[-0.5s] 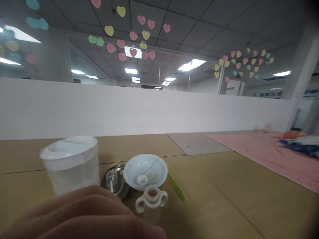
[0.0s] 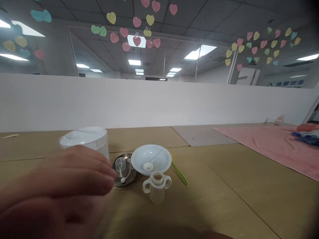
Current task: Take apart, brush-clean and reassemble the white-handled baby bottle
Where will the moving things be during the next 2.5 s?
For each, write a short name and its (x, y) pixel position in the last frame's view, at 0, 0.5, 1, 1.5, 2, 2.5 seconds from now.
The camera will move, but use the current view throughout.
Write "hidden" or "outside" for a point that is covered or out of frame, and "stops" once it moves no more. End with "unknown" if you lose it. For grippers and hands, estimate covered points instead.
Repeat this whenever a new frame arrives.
green-handled yellow sponge brush: (178, 171) (178, 171) (178, 171) (174, 164) (173, 164) (180, 146)

